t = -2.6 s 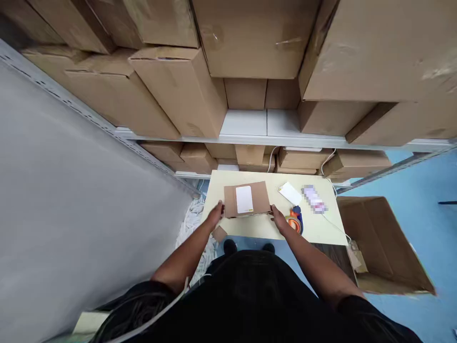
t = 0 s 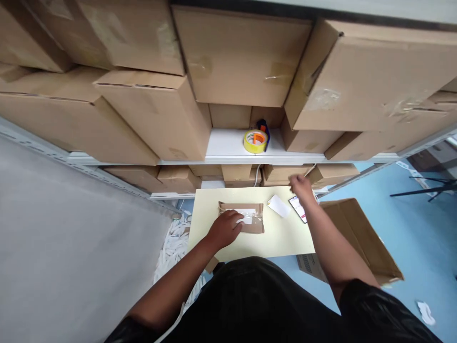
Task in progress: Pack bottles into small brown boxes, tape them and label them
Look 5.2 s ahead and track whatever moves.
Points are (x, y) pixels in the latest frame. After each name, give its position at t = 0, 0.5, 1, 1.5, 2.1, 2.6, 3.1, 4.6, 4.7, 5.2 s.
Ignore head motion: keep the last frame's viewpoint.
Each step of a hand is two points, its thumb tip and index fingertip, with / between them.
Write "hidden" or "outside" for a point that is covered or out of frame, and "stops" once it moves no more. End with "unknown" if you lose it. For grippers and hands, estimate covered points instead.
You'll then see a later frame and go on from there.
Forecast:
white shipping label: (278, 206) (282, 205) (279, 206) (281, 207) (291, 218) (294, 235) (302, 214) (289, 213) (293, 228) (293, 242)
white shipping label: hidden hidden hidden hidden hidden hidden hidden (312, 234) (319, 237) (326, 242)
left hand: (242, 223)/(245, 219) (278, 205)/(275, 202) (273, 199)/(271, 198) (275, 198)/(273, 199) (292, 215)/(292, 215) (281, 213)/(282, 203) (296, 196)/(296, 207) (286, 214)/(279, 204) (294, 219)/(290, 201) (310, 228)/(307, 231)
right hand: (291, 177)/(288, 181) (288, 242)/(286, 241) (284, 221)/(283, 213) (284, 221)/(283, 213) (297, 215)/(295, 219) (302, 235)/(302, 239) (316, 216)/(313, 220) (311, 224)/(306, 225) (314, 225)/(308, 227) (312, 226)/(312, 232)

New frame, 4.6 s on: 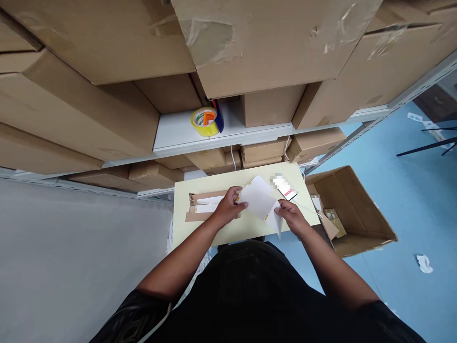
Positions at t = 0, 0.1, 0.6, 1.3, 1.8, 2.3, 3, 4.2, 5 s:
white shipping label: (257, 198) (260, 214) (261, 227) (249, 209) (231, 213) (209, 238) (214, 240) (201, 223) (180, 246)
white shipping label: (276, 219) (280, 222) (289, 227) (270, 206) hidden hidden hidden (270, 204) (270, 204)
left hand: (249, 201)/(245, 190) (255, 206)/(253, 186) (274, 213)/(273, 216) (241, 197)/(242, 198) (210, 211)/(213, 214) (185, 241)/(188, 244) (191, 244)/(191, 247) (136, 273)/(141, 275) (169, 241)/(176, 242)
right hand: (275, 209)/(273, 210) (276, 210)/(274, 212) (277, 211)/(279, 215) (273, 196)/(274, 195) (233, 210)/(238, 210) (212, 234)/(219, 230) (214, 233)/(221, 230) (204, 218)/(211, 219) (198, 247)/(201, 244)

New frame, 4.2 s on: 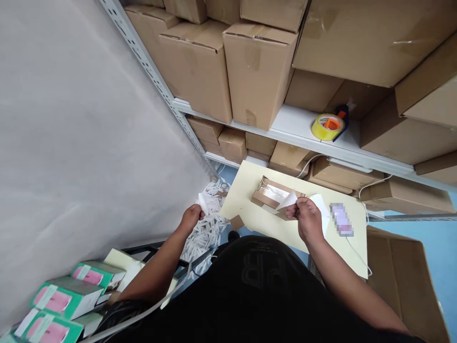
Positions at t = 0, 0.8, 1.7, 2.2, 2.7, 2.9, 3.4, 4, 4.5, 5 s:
small brown cardboard box: (274, 195) (274, 195) (275, 196) (276, 192) (317, 182) (376, 204) outside (383, 294) (383, 294) hidden
white shipping label: (287, 201) (268, 208) (279, 193) (285, 191) (334, 182) (407, 209) outside hidden hidden hidden
left hand: (201, 208)/(203, 212) (262, 200)/(258, 204) (268, 187)/(264, 178) (269, 185)/(265, 187) (307, 172)/(303, 168) (378, 190)/(371, 184) outside outside/(447, 255) (365, 213)/(352, 212) (313, 269)/(305, 263)
right hand: (297, 199)/(296, 203) (290, 218)/(289, 217) (292, 200)/(300, 193) (304, 199)/(301, 193) (362, 198)/(352, 191) (454, 247)/(435, 234) outside outside (447, 257)/(426, 254) (379, 235)/(368, 232)

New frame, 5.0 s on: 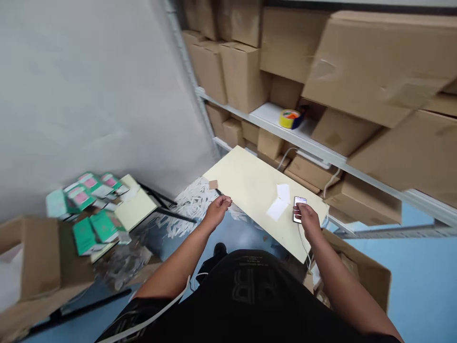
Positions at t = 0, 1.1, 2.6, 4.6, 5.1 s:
green and white bottle carton: (104, 226) (78, 226) (147, 188) (241, 172) (246, 171)
left hand: (231, 199)/(231, 201) (106, 234)/(94, 235) (108, 211)/(129, 204) (237, 175)/(237, 170) (237, 168)/(238, 163)
right hand: (299, 204)/(296, 205) (168, 200)/(173, 201) (157, 178)/(160, 179) (234, 179)/(242, 170) (236, 180)/(245, 172)

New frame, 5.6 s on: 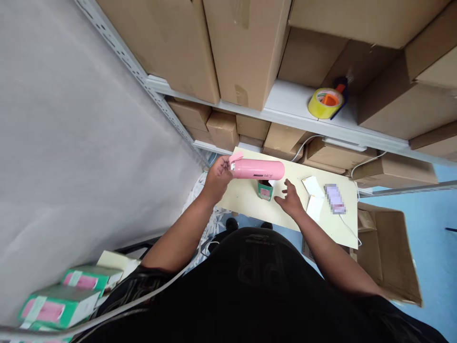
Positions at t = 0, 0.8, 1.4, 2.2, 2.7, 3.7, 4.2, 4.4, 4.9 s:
green and white bottle carton: (266, 190) (266, 190) (266, 190) (266, 190) (266, 190) (266, 190) (266, 190) (243, 183) (249, 184)
pink bottle: (257, 170) (272, 183) (280, 184) (284, 184) (283, 186) (280, 186) (275, 191) (281, 200) (269, 207)
left hand: (235, 171)/(235, 162) (249, 176)/(255, 185) (286, 185)/(288, 181) (286, 176)/(286, 172) (281, 178)/(285, 168) (279, 184)/(280, 168) (269, 191)/(268, 179) (227, 174)/(225, 167) (230, 174)/(229, 170)
right hand: (274, 196)/(284, 181) (292, 189)/(300, 170) (297, 190)/(274, 200) (289, 202)/(281, 189) (292, 204)/(281, 191) (292, 194)/(275, 191) (273, 183)/(280, 170) (276, 188)/(281, 180) (264, 197)/(266, 191)

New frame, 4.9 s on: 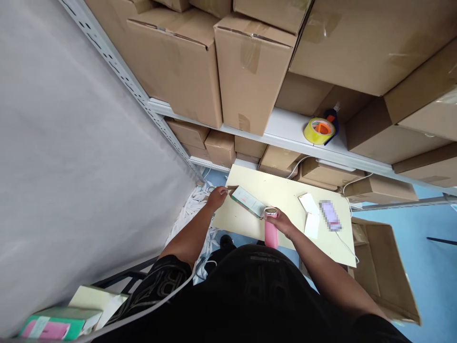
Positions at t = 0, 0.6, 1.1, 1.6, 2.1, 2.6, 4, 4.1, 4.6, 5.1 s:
green and white bottle carton: (248, 202) (254, 198) (262, 195) (262, 204) (265, 201) (263, 210) (267, 210) stops
pink bottle: (271, 228) (270, 227) (274, 222) (284, 213) (280, 213) (282, 207) hidden hidden hidden hidden
left hand: (229, 193)/(228, 189) (245, 191)/(241, 188) (257, 194)/(255, 188) (261, 195)/(259, 192) (259, 200)/(262, 197) (258, 211)/(261, 199) (258, 213)/(265, 208) (259, 219)/(265, 208) stops
right hand: (265, 217)/(266, 210) (264, 218)/(265, 210) (268, 214)/(268, 207) (284, 208)/(286, 201) (284, 214)/(291, 200) (288, 209)/(296, 199) (269, 219)/(271, 200) (270, 220)/(270, 202) (271, 217)/(270, 201) (270, 212)/(270, 201)

